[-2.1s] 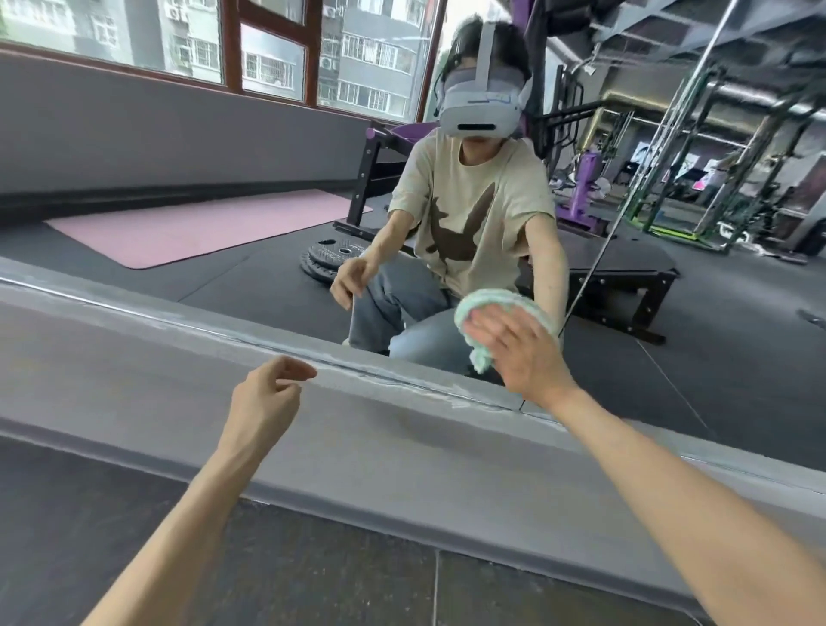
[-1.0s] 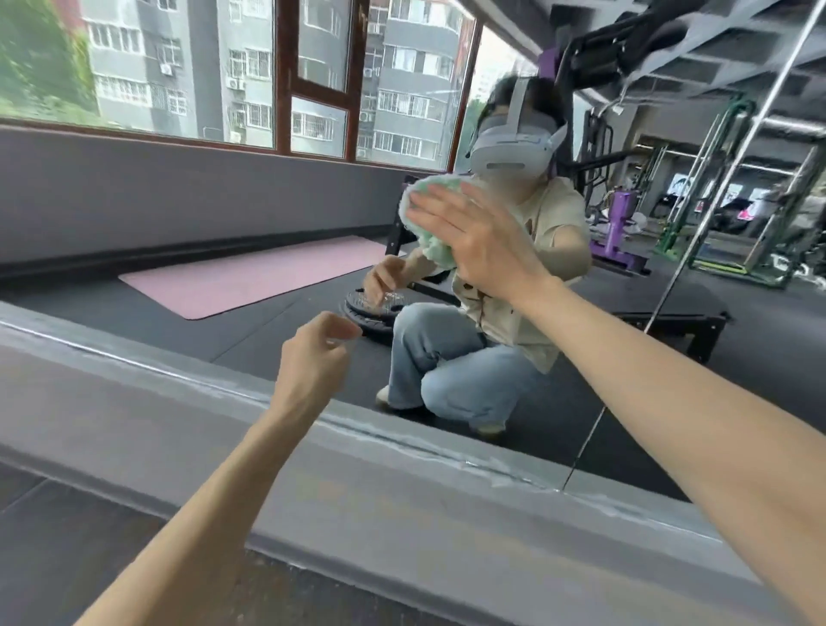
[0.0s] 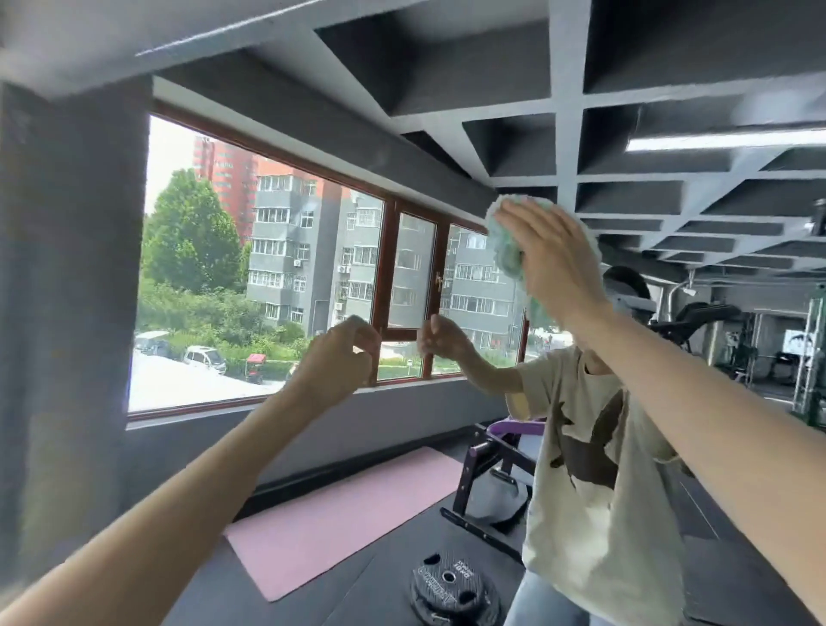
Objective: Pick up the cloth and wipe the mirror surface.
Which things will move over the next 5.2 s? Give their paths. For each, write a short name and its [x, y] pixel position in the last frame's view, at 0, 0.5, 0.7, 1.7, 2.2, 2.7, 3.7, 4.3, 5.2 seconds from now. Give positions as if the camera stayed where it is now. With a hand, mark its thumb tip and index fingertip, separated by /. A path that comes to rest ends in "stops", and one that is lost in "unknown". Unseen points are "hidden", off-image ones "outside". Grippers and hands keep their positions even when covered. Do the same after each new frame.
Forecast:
light green cloth: [537, 253] [399, 218] [436, 141] [403, 143] [311, 100] [258, 91] [202, 104] [167, 112] [116, 195]
left hand: [354, 351]/[380, 334] [280, 242]/[311, 232] [287, 232]/[315, 224] [205, 201]/[231, 201] [174, 190]/[197, 188] [139, 165]/[159, 164] [113, 166]/[132, 164] [47, 178]/[72, 173] [24, 216]/[35, 210]
right hand: [520, 244]/[500, 207] [363, 218]/[364, 192] [422, 152]/[409, 123] [386, 132]/[391, 104] [305, 81]/[302, 63] [241, 76]/[237, 68] [184, 93]/[188, 74] [152, 103]/[147, 82] [104, 184]/[114, 166]

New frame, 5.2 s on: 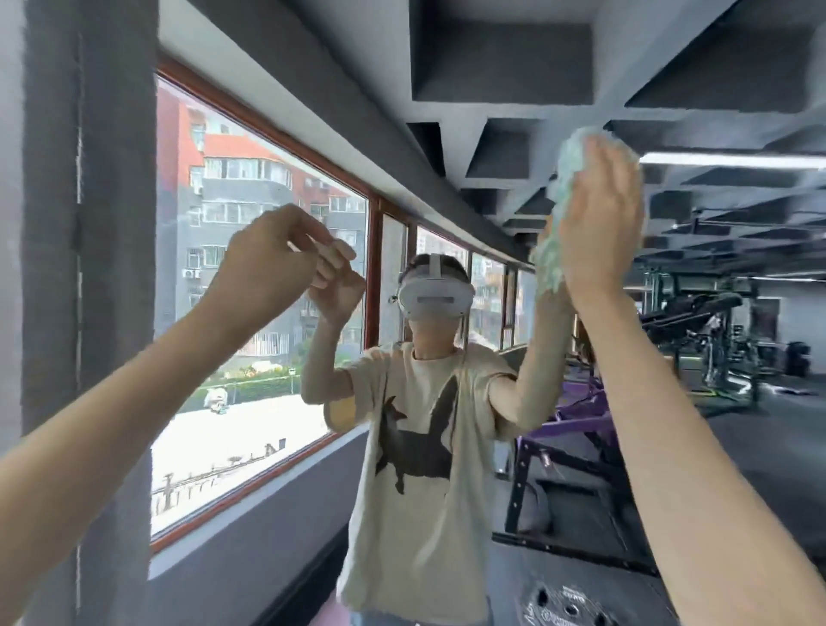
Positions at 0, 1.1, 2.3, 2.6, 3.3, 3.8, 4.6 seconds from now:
light green cloth: [587, 204] [795, 354] [718, 495] [780, 444] [562, 384] [389, 473] [163, 563]
left hand: [294, 252]/[333, 236] [524, 359]/[570, 347] [665, 570]/[708, 542] [632, 573]/[665, 543] outside/[437, 601] outside outside
right hand: [584, 178]/[591, 139] [799, 341]/[793, 298] [714, 491]/[678, 473] [735, 458]/[726, 413] [558, 391]/[523, 360] [350, 502]/[314, 479] [113, 614]/[69, 596]

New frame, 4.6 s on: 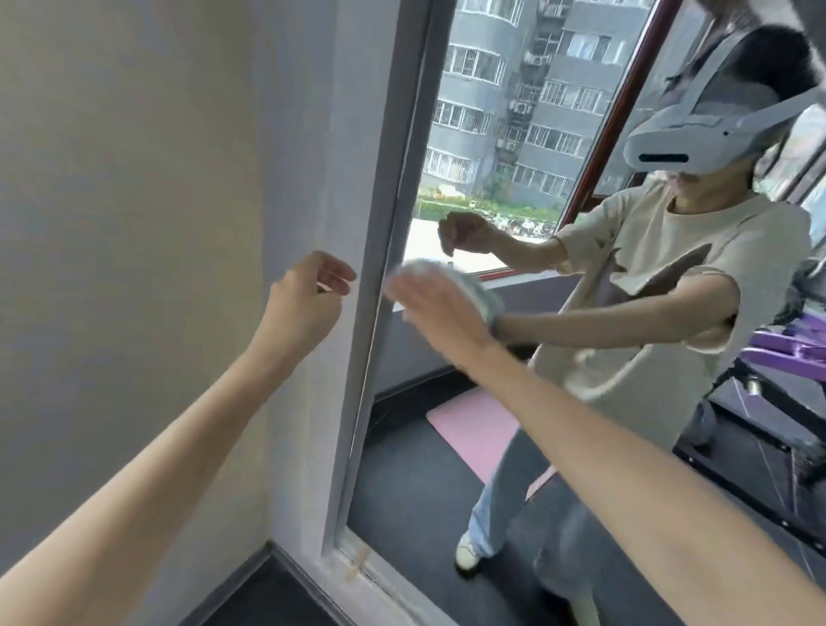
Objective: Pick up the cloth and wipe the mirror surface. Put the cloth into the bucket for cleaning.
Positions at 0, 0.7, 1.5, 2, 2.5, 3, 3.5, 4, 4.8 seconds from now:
light green cloth: [445, 292] [548, 353] hidden hidden hidden hidden hidden hidden hidden
left hand: [316, 300]/[351, 275] [506, 299]/[552, 290] unknown
right hand: [409, 311]/[387, 284] [507, 378]/[482, 357] unknown

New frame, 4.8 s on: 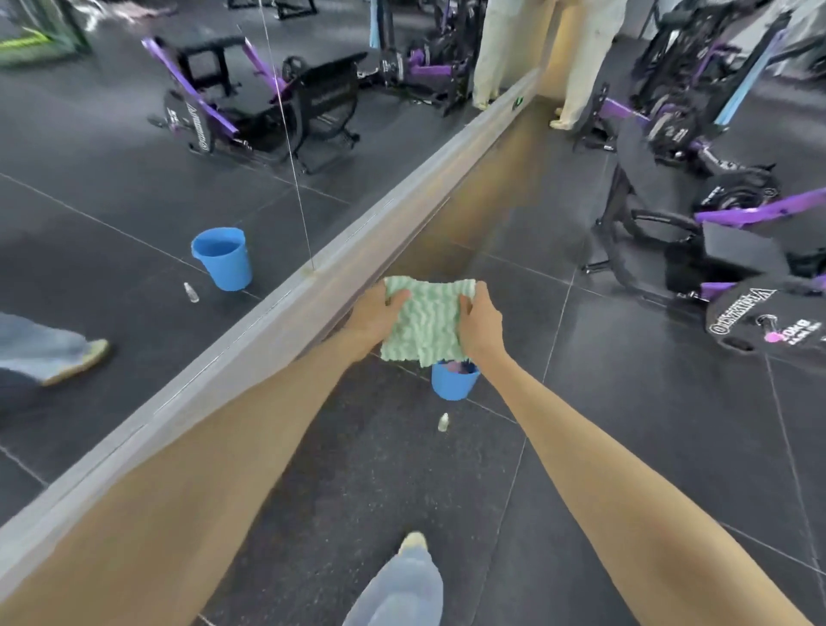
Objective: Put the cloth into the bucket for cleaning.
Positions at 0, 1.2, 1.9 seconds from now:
light green cloth: [427, 320] [460, 349] [448, 375]
left hand: [408, 287]/[398, 289] [447, 349]/[439, 358] [439, 378]/[434, 382]
right hand: [466, 296]/[467, 301] [459, 326]/[459, 328] [449, 357]/[446, 359]

